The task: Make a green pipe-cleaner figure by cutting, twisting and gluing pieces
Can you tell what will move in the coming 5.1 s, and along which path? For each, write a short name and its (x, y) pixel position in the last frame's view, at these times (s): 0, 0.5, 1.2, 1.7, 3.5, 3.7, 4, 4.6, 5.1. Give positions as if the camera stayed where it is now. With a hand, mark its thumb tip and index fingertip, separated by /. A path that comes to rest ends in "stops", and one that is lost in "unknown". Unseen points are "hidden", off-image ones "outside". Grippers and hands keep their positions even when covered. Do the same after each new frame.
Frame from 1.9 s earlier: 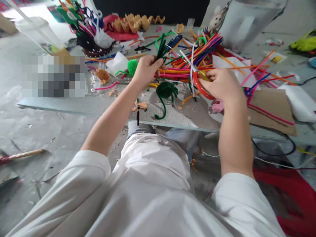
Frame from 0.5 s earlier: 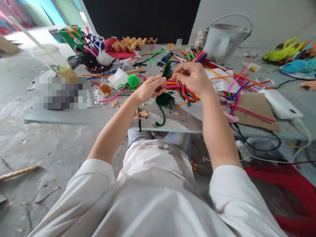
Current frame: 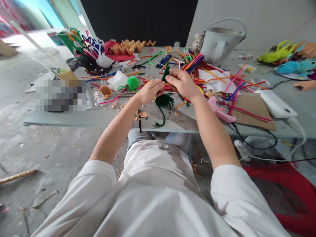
small dark green pipe-cleaner bunch: (165, 73) (165, 75) (164, 74) (167, 78) (146, 62) (146, 61) (148, 62) stops
red and yellow handled scissors: (185, 96) (185, 96) (185, 96) (185, 96) (186, 78) (183, 74) (166, 87) stops
left hand: (165, 81)/(161, 92) (162, 82)/(156, 91) (162, 81)/(156, 89) (165, 84)/(156, 94) (150, 68)/(150, 78) (149, 67)/(150, 77) (152, 67)/(154, 78) stops
right hand: (162, 75)/(173, 83) (174, 61)/(173, 79) (165, 84)/(169, 81) (167, 87)/(174, 85) (186, 85)/(192, 82) (176, 76)/(180, 75) (158, 89)/(167, 89) (158, 87)/(168, 90) (157, 88)/(169, 91)

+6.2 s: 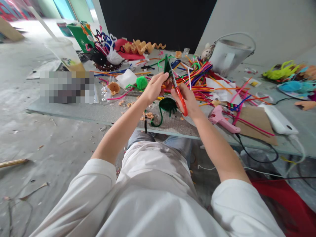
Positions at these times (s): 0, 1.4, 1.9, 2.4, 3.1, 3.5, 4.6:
small dark green pipe-cleaner bunch: (167, 67) (166, 70) (167, 72) (168, 73) (169, 74) (170, 75) (176, 80)
red and yellow handled scissors: (178, 91) (176, 92) (177, 92) (176, 92) (177, 91) (189, 79) (200, 88)
left hand: (168, 68)/(166, 84) (166, 64)/(162, 78) (164, 63)/(158, 80) (166, 66)/(161, 81) (168, 68)/(162, 82) (170, 70)/(163, 84) (174, 80)/(169, 88)
right hand: (170, 91)/(179, 95) (167, 91)/(177, 96) (169, 90)/(178, 96) (168, 89)/(178, 95) (169, 88)/(179, 95) (180, 84)/(193, 84) (171, 83)/(181, 93)

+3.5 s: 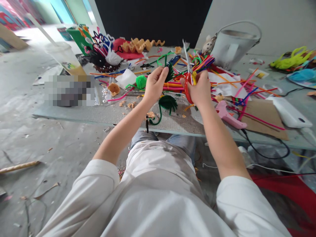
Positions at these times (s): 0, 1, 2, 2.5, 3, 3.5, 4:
small dark green pipe-cleaner bunch: (169, 72) (176, 77) (170, 77) (166, 72) (165, 72) stops
red and yellow handled scissors: (190, 75) (201, 84) (194, 84) (198, 76) (190, 80) (177, 87) (182, 86)
left hand: (169, 66)/(163, 81) (174, 77)/(169, 86) (168, 77)/(168, 82) (166, 69)/(160, 80) (164, 65)/(159, 79) (165, 66)/(161, 79) (162, 66)/(158, 78)
right hand: (180, 80)/(194, 79) (170, 81)/(182, 90) (199, 92)/(208, 84) (194, 84)/(199, 82) unknown

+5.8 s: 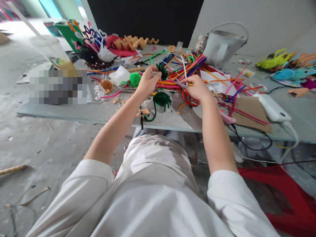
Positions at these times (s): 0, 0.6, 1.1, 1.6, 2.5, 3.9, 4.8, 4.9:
small dark green pipe-cleaner bunch: (162, 71) (167, 75) (167, 75) (166, 76) (166, 77) hidden (179, 70) (179, 70)
red and yellow handled scissors: (187, 90) (194, 89) stops
dark green pipe-cleaner figure with curled tail: (161, 100) (161, 100) (161, 100) (161, 100) (161, 100) (161, 83) (161, 74) (161, 74)
left hand: (159, 73)/(159, 74) (165, 76)/(163, 76) (167, 78)/(165, 80) (168, 79)/(164, 83) (173, 80)/(166, 87) (157, 75)/(163, 82) (164, 79)/(161, 74) (164, 81)/(160, 73)
right hand: (185, 87)/(180, 84) (166, 82)/(172, 86) (167, 81)/(174, 86) (166, 80)/(175, 85) (166, 83)/(175, 88) unknown

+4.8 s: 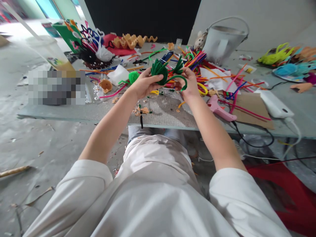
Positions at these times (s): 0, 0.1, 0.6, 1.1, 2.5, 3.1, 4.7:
small dark green pipe-cleaner bunch: (178, 68) (178, 68) (177, 67) (180, 64) (166, 73) (164, 77) hidden
dark green pipe-cleaner figure with curled tail: (159, 72) (160, 72) (161, 74) (161, 89) (161, 92) (161, 92) (164, 87)
left hand: (163, 77)/(159, 72) (163, 79)/(159, 71) (164, 81)/(160, 71) (163, 96)/(163, 82) (167, 78)/(158, 84) (164, 83)/(160, 84) (161, 95)/(164, 81)
right hand: (172, 70)/(178, 74) (172, 70)/(177, 74) (172, 70)/(177, 76) (177, 67)/(178, 73) (166, 79)/(172, 80) (169, 79)/(172, 80) unknown

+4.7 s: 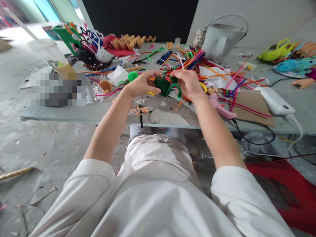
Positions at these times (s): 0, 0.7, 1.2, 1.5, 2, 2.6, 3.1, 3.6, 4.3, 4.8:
small dark green pipe-cleaner bunch: hidden (171, 80) (169, 82) (168, 79) (167, 78) (169, 78) (170, 80) (168, 77) (168, 76) (167, 73)
dark green pipe-cleaner figure with curled tail: (163, 86) (162, 95) stops
left hand: (160, 94)/(162, 80) (170, 78)/(164, 83) (167, 73)/(162, 82) (168, 75)/(162, 81) (165, 75)/(163, 80) (166, 75)/(162, 82) (167, 77)/(162, 84) (165, 73)/(162, 80) (165, 77)/(161, 81) (164, 73)/(160, 80)

